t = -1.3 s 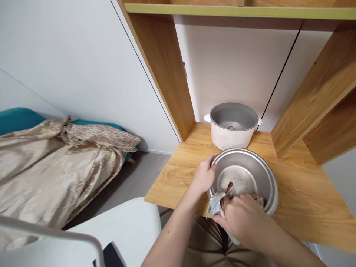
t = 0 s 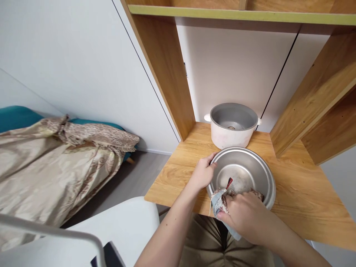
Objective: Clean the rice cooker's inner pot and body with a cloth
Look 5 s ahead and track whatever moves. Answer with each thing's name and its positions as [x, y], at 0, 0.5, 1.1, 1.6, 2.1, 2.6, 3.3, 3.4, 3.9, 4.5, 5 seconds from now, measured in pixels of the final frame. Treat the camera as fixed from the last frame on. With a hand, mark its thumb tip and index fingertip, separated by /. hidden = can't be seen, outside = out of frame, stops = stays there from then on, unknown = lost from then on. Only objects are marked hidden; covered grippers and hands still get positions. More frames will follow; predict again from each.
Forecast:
patterned cleaning cloth: [221, 202] [213, 194] [217, 196] [222, 201] [215, 194] [221, 200] [219, 198] [219, 199] [219, 200] [219, 201] [222, 203]
right hand: [219, 212]/[227, 214] [208, 199]/[214, 203] [212, 203]/[220, 206] [219, 212]/[227, 212] [211, 202]/[218, 205] [218, 210]/[227, 211] [216, 205]/[227, 210] [216, 205]/[226, 211] [216, 208]/[225, 211] [214, 209]/[223, 213] [220, 213]/[229, 211]

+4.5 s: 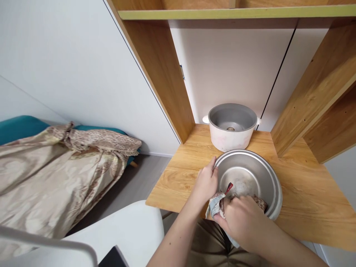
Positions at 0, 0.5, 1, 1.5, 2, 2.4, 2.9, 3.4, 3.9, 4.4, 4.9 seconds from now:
patterned cleaning cloth: [220, 205] [224, 207] [225, 207] [223, 203] [220, 202] [222, 204] [220, 202] [224, 206] [217, 198] [221, 203] [217, 200]
left hand: [216, 166]/[218, 158] [216, 167]/[221, 158] [215, 171]/[210, 159] [219, 173]/[219, 167] [214, 179]/[217, 157] [218, 173]/[218, 156] [217, 172]/[217, 156] [217, 173]/[218, 156] [215, 169]/[213, 156] stops
right hand: [215, 213]/[225, 216] [222, 217]/[231, 215] [223, 218]/[231, 216] [218, 212]/[224, 214] [215, 213]/[223, 211] [217, 213]/[226, 214] [215, 210]/[222, 211] [222, 215]/[230, 215] [212, 205]/[216, 208] [217, 213]/[225, 213] [214, 206]/[219, 209]

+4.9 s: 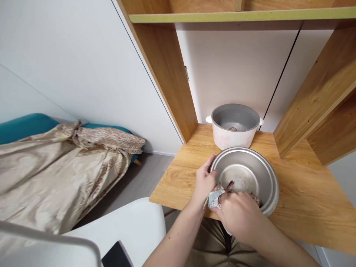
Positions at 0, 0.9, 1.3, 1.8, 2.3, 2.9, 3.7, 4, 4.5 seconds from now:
patterned cleaning cloth: [218, 198] [221, 200] [219, 198] [223, 200] [220, 196] [219, 197] [221, 197] [227, 201] [227, 201]
right hand: [215, 204]/[220, 208] [217, 210]/[225, 210] [214, 205]/[222, 208] [221, 210]/[229, 211] [215, 203]/[222, 206] [214, 203]/[220, 206] [217, 204]/[225, 206] [225, 208]/[232, 210] [226, 210]/[232, 211]

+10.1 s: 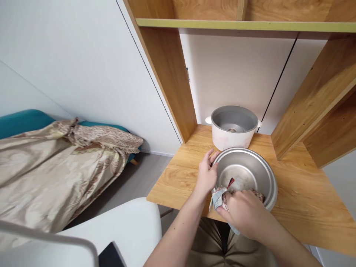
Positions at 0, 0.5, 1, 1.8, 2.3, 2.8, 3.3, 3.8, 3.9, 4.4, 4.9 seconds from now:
left hand: [219, 162]/[215, 150] [220, 162]/[216, 150] [219, 162]/[215, 151] [219, 166]/[216, 153] [219, 167]/[216, 154] [219, 166]/[216, 153] [219, 166]/[216, 153] [220, 165]/[217, 154] [220, 164]/[218, 153] [226, 160]/[223, 152] [228, 167]/[225, 151]
right hand: [219, 203]/[227, 207] [221, 207]/[230, 208] [213, 200]/[221, 205] [214, 201]/[220, 202] [213, 202]/[221, 205] [226, 207]/[233, 209] [218, 201]/[226, 202] [220, 202]/[226, 204] [219, 202]/[226, 204] [219, 202]/[228, 210] [220, 205]/[228, 210]

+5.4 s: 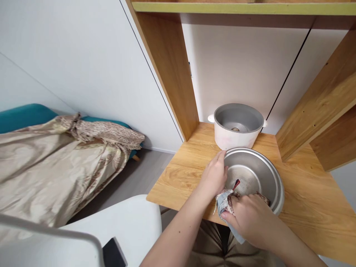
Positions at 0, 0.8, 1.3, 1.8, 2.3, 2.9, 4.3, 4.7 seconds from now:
patterned cleaning cloth: [226, 202] [224, 200] [232, 207] [226, 203] [229, 205] [234, 208] [226, 199] [223, 197]
right hand: [224, 211]/[233, 214] [219, 207]/[227, 213] [229, 217]/[238, 215] [221, 211]/[230, 209] [225, 213]/[235, 215] [232, 217]/[241, 216] [221, 207]/[229, 210] [214, 205]/[221, 208]

